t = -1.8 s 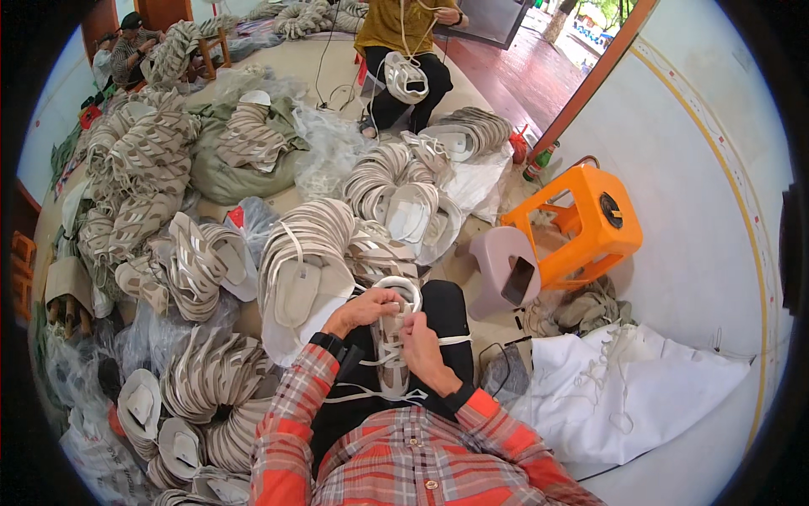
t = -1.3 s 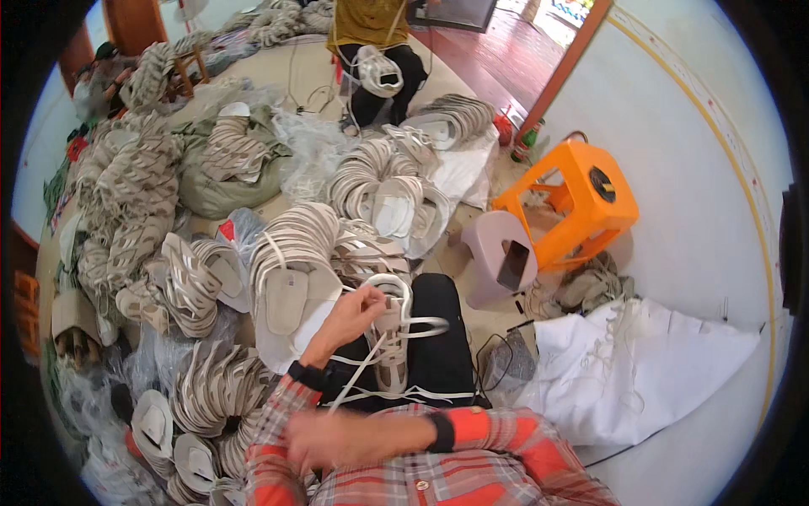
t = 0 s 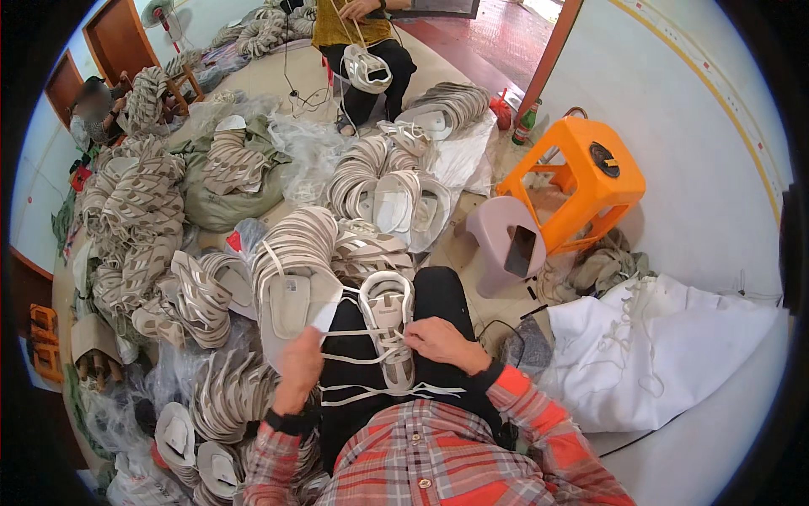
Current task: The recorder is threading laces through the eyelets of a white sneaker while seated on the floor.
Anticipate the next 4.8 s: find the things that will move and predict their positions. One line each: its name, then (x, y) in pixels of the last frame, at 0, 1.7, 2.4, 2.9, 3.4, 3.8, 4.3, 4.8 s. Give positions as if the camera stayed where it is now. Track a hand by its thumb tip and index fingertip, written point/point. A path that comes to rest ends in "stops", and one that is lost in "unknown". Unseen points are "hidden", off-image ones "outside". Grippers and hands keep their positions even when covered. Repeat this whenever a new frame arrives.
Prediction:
cream flat shoelace: (354, 333) (302, 396) (371, 333) (374, 334) (378, 323) (427, 309) (476, 307) (410, 324)
left hand: (317, 342)/(316, 342) (264, 321)/(263, 314) (371, 335)/(366, 335) (374, 333)/(370, 335) (371, 342)/(366, 341) (365, 360)/(367, 361) (375, 333)/(379, 315) (399, 328)/(399, 323)
right hand: (409, 340)/(410, 336) (354, 451)/(349, 443) (383, 324)/(383, 326) (385, 327)/(385, 333) (396, 275)/(392, 274) (555, 249)/(560, 249) (633, 249)/(632, 246) (421, 321)/(421, 319)

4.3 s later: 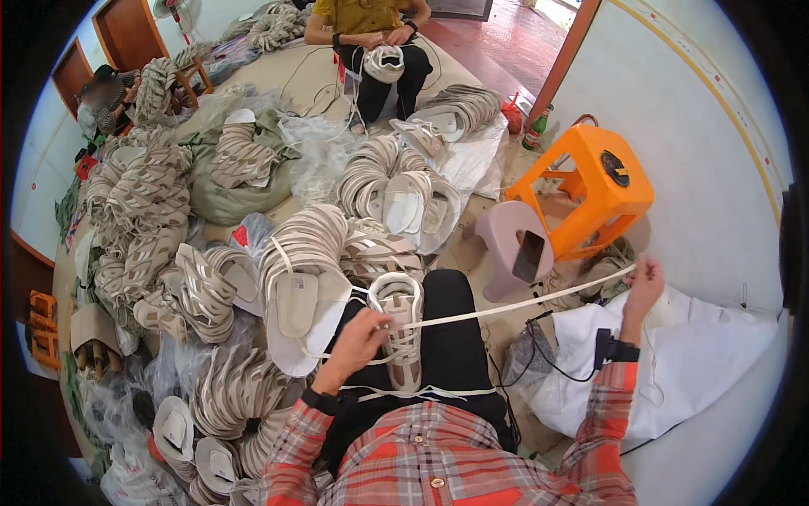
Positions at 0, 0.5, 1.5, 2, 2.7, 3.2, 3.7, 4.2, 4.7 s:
cream flat shoelace: (487, 311) (420, 326) (401, 331) (375, 314) (318, 320) (380, 346) (382, 343) (382, 319) (419, 298)
left hand: (385, 334)/(389, 317) (409, 330)/(408, 325) (386, 297)/(380, 304) (273, 296)/(275, 300) (177, 300)/(180, 288) (369, 323)/(369, 325) (377, 320)/(373, 324) (343, 341)/(351, 344) (371, 337)/(375, 332)
right hand: (642, 260)/(641, 256) (430, 323)/(431, 321) (409, 345)/(413, 337) (441, 359)/(445, 347) (376, 334)/(374, 327) (406, 333)/(403, 322) (395, 319)/(390, 316) (427, 287)/(425, 285) (486, 264)/(482, 264)

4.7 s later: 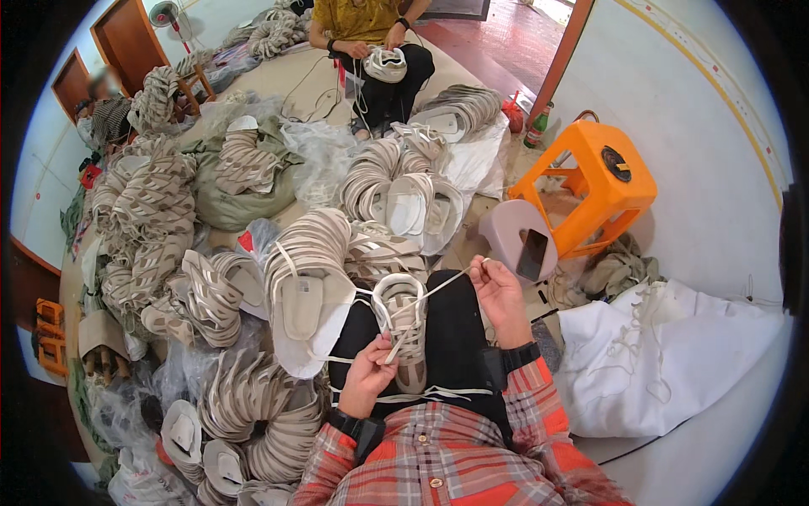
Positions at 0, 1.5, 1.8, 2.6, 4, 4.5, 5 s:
cream flat shoelace: (423, 299) (344, 362) (283, 391) (321, 418) (389, 348) stops
left hand: (377, 338)/(381, 333) (292, 370)/(291, 369) (185, 414)/(185, 415) (189, 353)/(189, 344) (390, 355)/(385, 357) (391, 364)/(389, 358) (385, 365)/(388, 358)
right hand: (489, 264)/(485, 264) (390, 347)/(399, 344) (373, 367)/(383, 369) (376, 442)/(373, 436) (407, 350)/(403, 352) (406, 353)/(407, 346) (401, 352)/(402, 352)

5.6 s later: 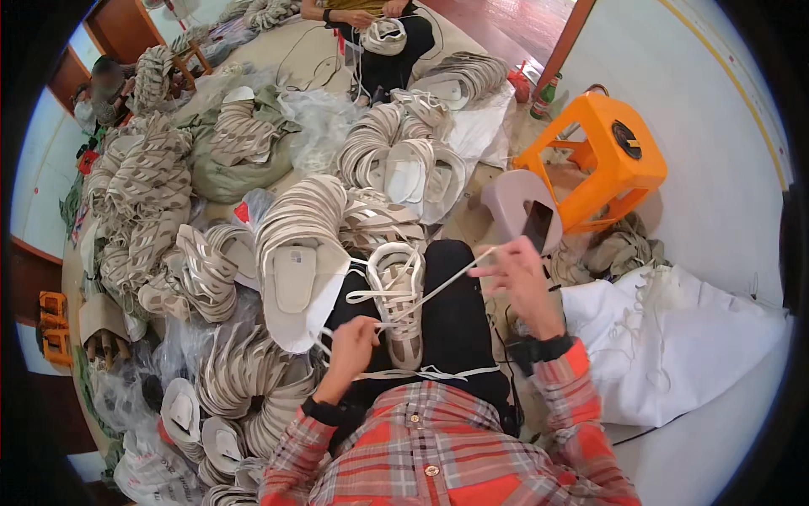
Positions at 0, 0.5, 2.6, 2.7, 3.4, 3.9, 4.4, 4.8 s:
cream flat shoelace: (423, 300) (477, 305) (414, 313) (386, 308) (333, 337) (384, 326) (385, 320) (386, 311)
left hand: (368, 329)/(371, 328) (383, 356)/(382, 358) (364, 320)/(365, 320) (273, 319)/(271, 311) (93, 309)/(95, 292) (379, 314)/(376, 313) stops
right hand: (498, 258)/(499, 260) (663, 246)/(661, 242) (430, 342)/(439, 335) (439, 365)/(448, 351) (367, 340)/(371, 335) (403, 318)/(403, 310) (401, 333)/(395, 309) (398, 310)/(397, 303)

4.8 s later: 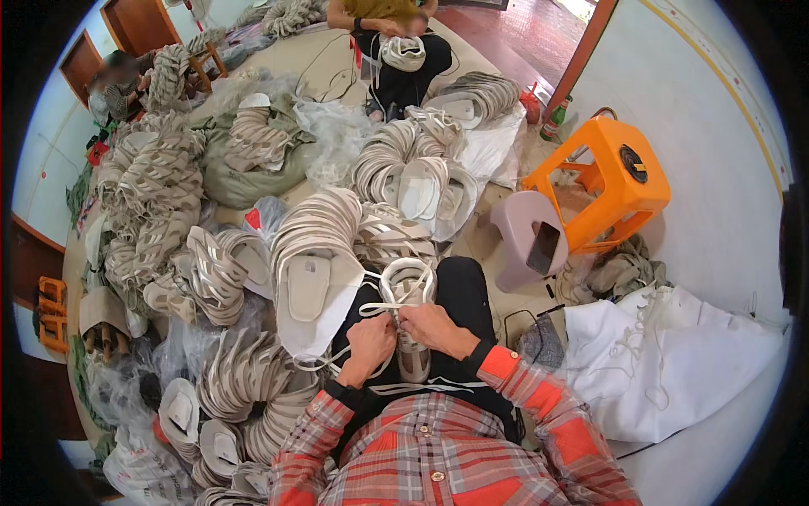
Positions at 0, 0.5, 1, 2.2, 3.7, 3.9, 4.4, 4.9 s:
cream flat shoelace: (393, 324) (412, 316) (441, 303) (270, 335) (392, 312) (392, 310) (401, 304) (407, 310)
left hand: (392, 325)/(386, 327) (380, 329)/(381, 331) (393, 347)/(392, 347) (38, 335)/(32, 281) (399, 322)/(395, 320) (402, 321)/(398, 320) (409, 321)/(406, 305) (407, 318)/(402, 305)
right hand: (405, 324)/(404, 316) (445, 278)/(441, 281) (529, 260)/(528, 259) (524, 236)/(515, 242) (397, 291)/(405, 290) (398, 292)/(405, 291) (420, 292)/(418, 283) (423, 320)/(422, 309)

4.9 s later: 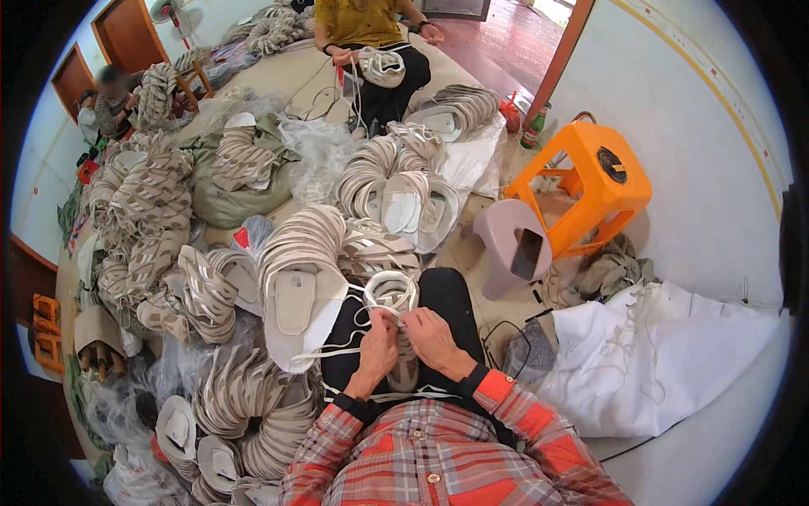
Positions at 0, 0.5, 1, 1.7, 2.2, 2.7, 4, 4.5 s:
cream flat shoelace: (392, 321) (399, 324) (416, 325) (487, 317) (413, 328) (412, 327) (385, 316) (383, 314)
left hand: (392, 329)/(387, 317) (390, 331)/(384, 321) (392, 383)/(389, 383) (423, 334)/(429, 319) (397, 334)/(398, 325) (397, 335)/(393, 325) (362, 304)/(364, 312) (288, 304)/(288, 305)
right hand: (408, 330)/(407, 319) (422, 323)/(427, 311) (455, 323)/(458, 314) (620, 294)/(616, 292) (425, 327)/(425, 330) (423, 325)/(423, 326) (404, 327)/(414, 322) (441, 347)/(443, 344)

